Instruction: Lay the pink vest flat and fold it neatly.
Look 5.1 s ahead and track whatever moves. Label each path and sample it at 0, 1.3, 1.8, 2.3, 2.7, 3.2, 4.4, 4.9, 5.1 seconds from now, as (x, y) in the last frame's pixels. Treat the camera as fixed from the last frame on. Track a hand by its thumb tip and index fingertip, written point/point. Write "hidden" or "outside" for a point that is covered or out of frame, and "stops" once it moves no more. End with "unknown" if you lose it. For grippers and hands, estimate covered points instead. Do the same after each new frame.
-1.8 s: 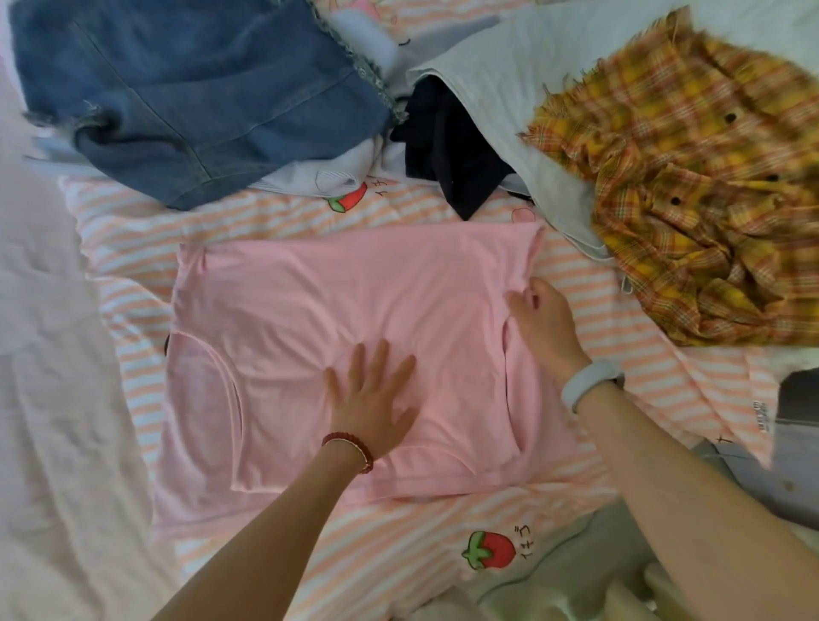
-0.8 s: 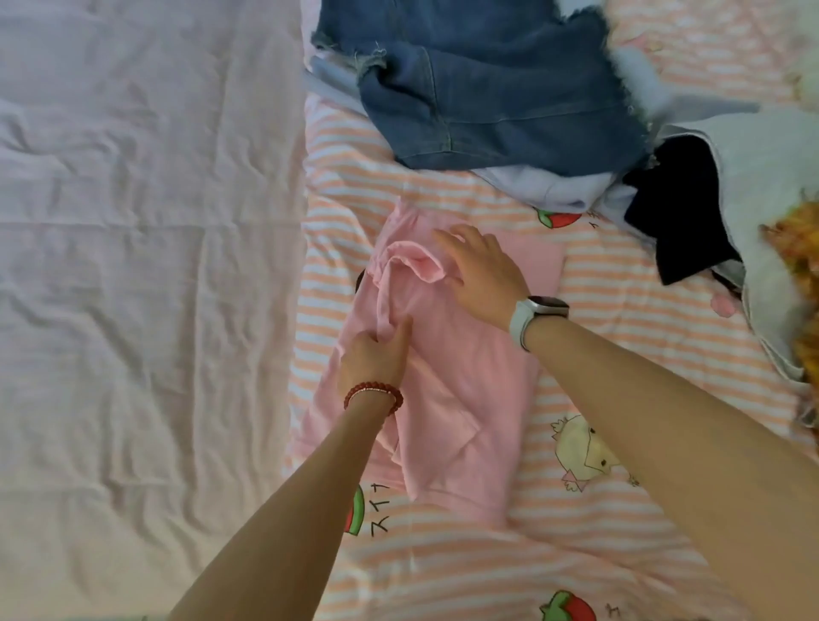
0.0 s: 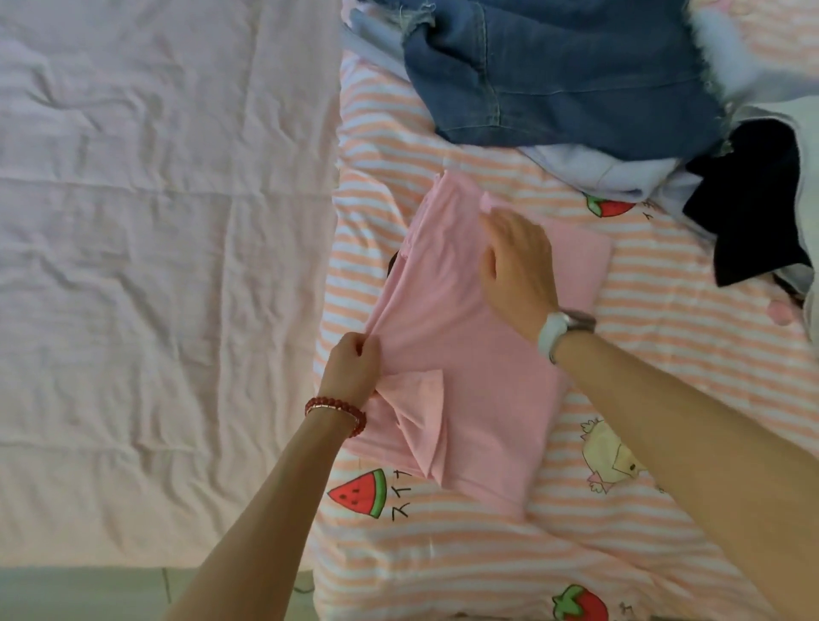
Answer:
pink vest: (473, 352) (473, 354) (462, 340) (465, 345) (461, 347) (480, 328) (482, 360) (470, 357) (471, 355)
left hand: (375, 339)/(380, 348) (364, 358)/(360, 365) (350, 351)/(348, 362) (419, 284)/(413, 239) (445, 191)/(442, 168) (461, 166)/(457, 159) (447, 342)/(452, 321) (407, 290)/(394, 253) (402, 287)/(394, 287)
right hand: (496, 248)/(485, 214) (467, 284)/(463, 250) (466, 165)/(459, 165) (573, 237)/(561, 219) (591, 244)/(585, 239) (629, 224)/(632, 234) (528, 392)/(525, 364) (560, 372)/(575, 347) (568, 363)/(561, 368)

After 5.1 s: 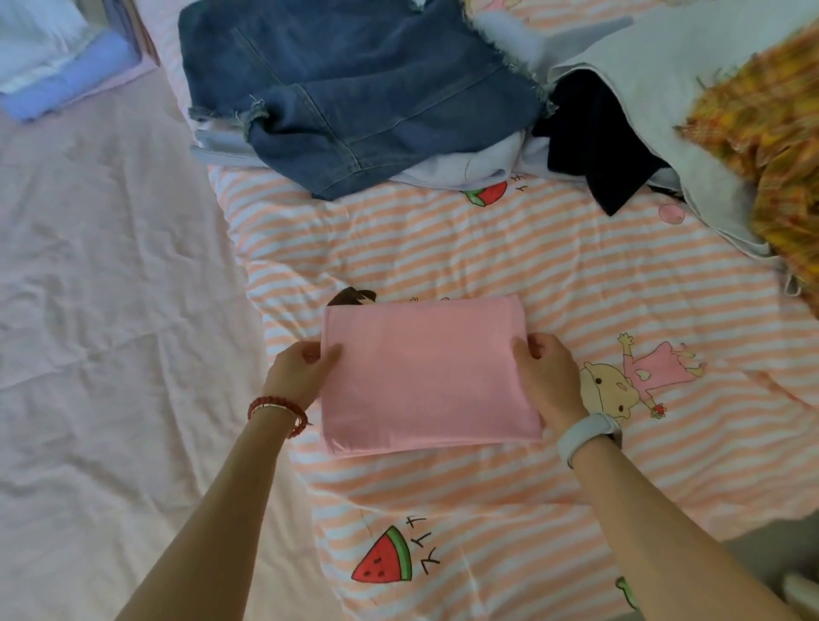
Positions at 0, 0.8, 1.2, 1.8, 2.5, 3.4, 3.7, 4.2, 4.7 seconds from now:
pink vest: (429, 374) outside outside outside outside outside outside outside outside
left hand: (337, 343)/(333, 345) outside outside unknown
right hand: (516, 339)/(514, 347) (476, 620)/(473, 603) outside outside outside outside outside outside outside

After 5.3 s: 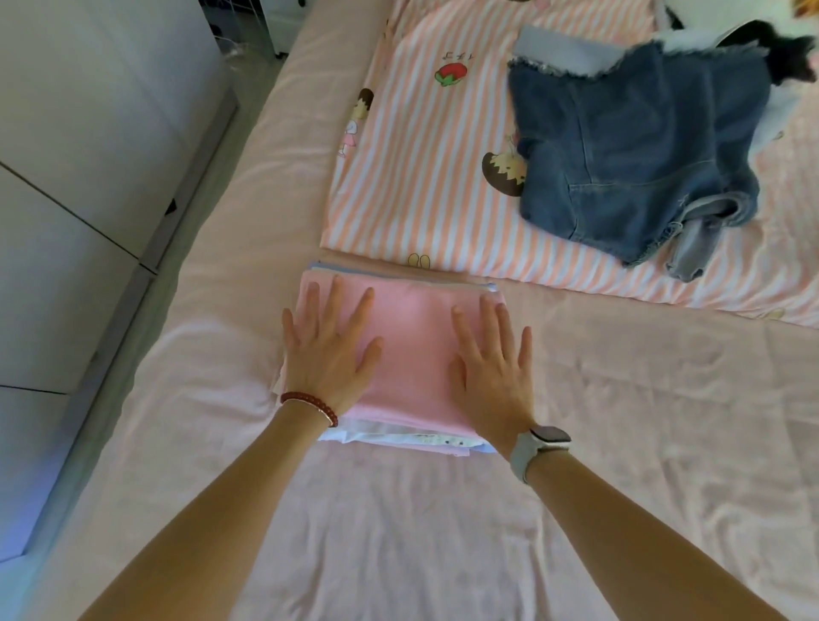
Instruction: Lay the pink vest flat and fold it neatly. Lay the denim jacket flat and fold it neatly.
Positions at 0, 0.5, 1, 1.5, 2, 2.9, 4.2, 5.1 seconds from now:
denim jacket: (636, 151) (636, 151) (636, 151) (699, 208) outside hidden (775, 551) (768, 549)
left hand: (370, 336)/(360, 290) (529, 315)/(526, 265) (573, 391)/(548, 335) (582, 385)/(572, 341) outside unknown
right hand: (458, 353)/(459, 303) (605, 313)/(608, 285) (621, 251)/(621, 234) (674, 328)/(669, 325) outside unknown

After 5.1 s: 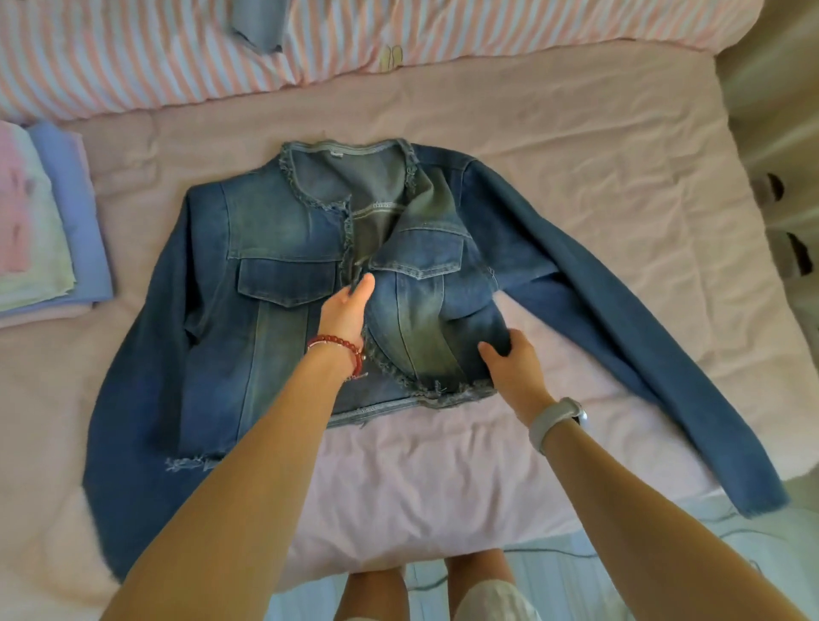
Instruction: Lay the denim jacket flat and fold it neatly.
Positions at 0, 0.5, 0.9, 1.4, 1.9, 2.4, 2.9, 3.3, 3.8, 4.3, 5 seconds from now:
denim jacket: (358, 288) (365, 301) (377, 291) (392, 266) (384, 270) (377, 282) (377, 282) (362, 285) (429, 244) (459, 233) (381, 292)
left hand: (373, 275)/(375, 293) (378, 263)/(348, 245) (424, 180)/(407, 200) (437, 243)/(414, 210) (421, 300)/(410, 307) (365, 345)/(335, 327) (392, 331)/(381, 314) (584, 295)/(589, 245) (653, 213)/(655, 179) (685, 165)/(678, 160) (219, 282)/(260, 322)
right hand: (482, 339)/(493, 327) (549, 328)/(552, 319) (572, 213)/(571, 211) (557, 258)/(560, 235) (568, 325)/(572, 340) (468, 346)/(467, 316) (534, 321)/(535, 296) (682, 344)/(688, 331) (771, 282)/(775, 284) outside (363, 377)/(351, 344)

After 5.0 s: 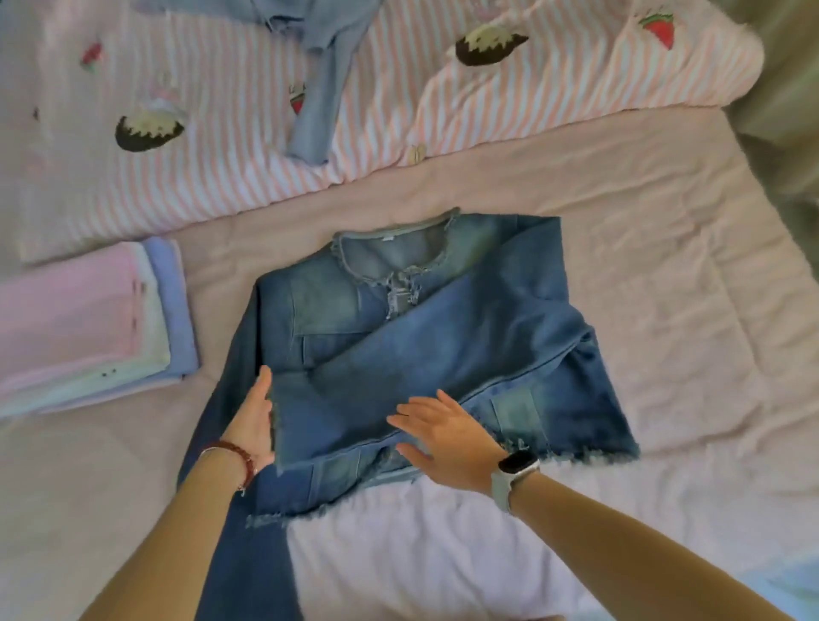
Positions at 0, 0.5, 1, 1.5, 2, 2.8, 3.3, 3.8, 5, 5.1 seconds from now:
left hand: (276, 361)/(310, 391) (211, 417)/(217, 425) (260, 407)/(267, 407) (319, 453)/(317, 423) (371, 457)/(363, 412) (317, 350)/(324, 351) (289, 343)/(296, 345) (297, 345)/(303, 345) (166, 487)/(180, 491) (140, 480)/(159, 484)
right hand: (399, 439)/(388, 407) (482, 365)/(487, 327) (451, 370)/(458, 343) (359, 396)/(362, 393) (384, 410)/(368, 379) (377, 412)/(390, 424) (352, 419)/(355, 431) (345, 448)/(355, 435) (246, 509)/(246, 493) (225, 519)/(243, 525)

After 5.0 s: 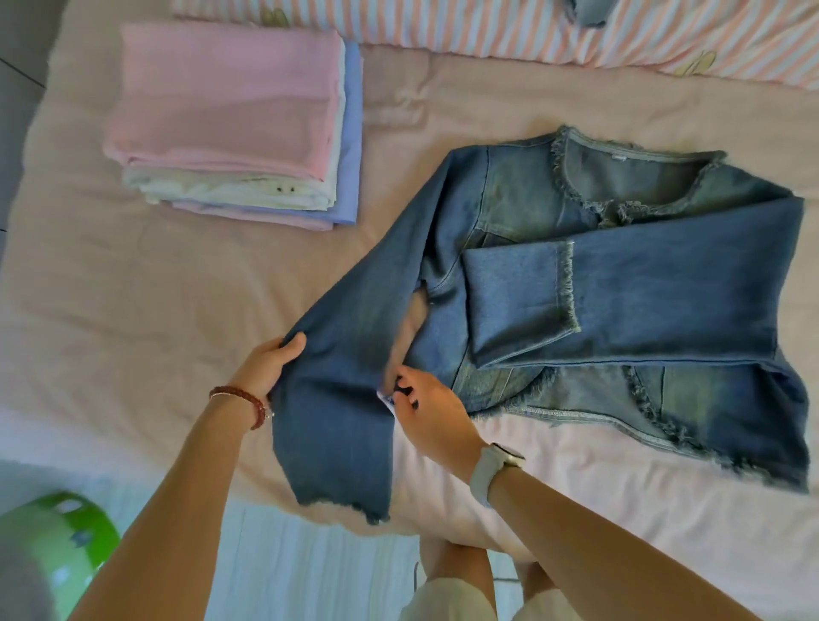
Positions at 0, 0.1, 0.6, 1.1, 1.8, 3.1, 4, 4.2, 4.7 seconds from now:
denim jacket: (595, 301) (594, 301) (609, 301) (615, 292) (615, 292) (631, 288) (598, 288) (630, 287) (547, 290)
left hand: (308, 335)/(321, 344) (289, 318)/(305, 329) (317, 302)/(309, 321) (574, 278)/(561, 233) (694, 262)/(682, 242) (645, 273)/(651, 274) (671, 313)/(686, 277) (666, 269)/(677, 261) (479, 254)/(495, 276)
right hand: (395, 388)/(387, 371) (369, 390)/(381, 401) (445, 323)/(431, 299) outside outside (725, 279)/(720, 249) (739, 303)/(739, 300) (745, 297)/(740, 270) (533, 302)/(522, 275)

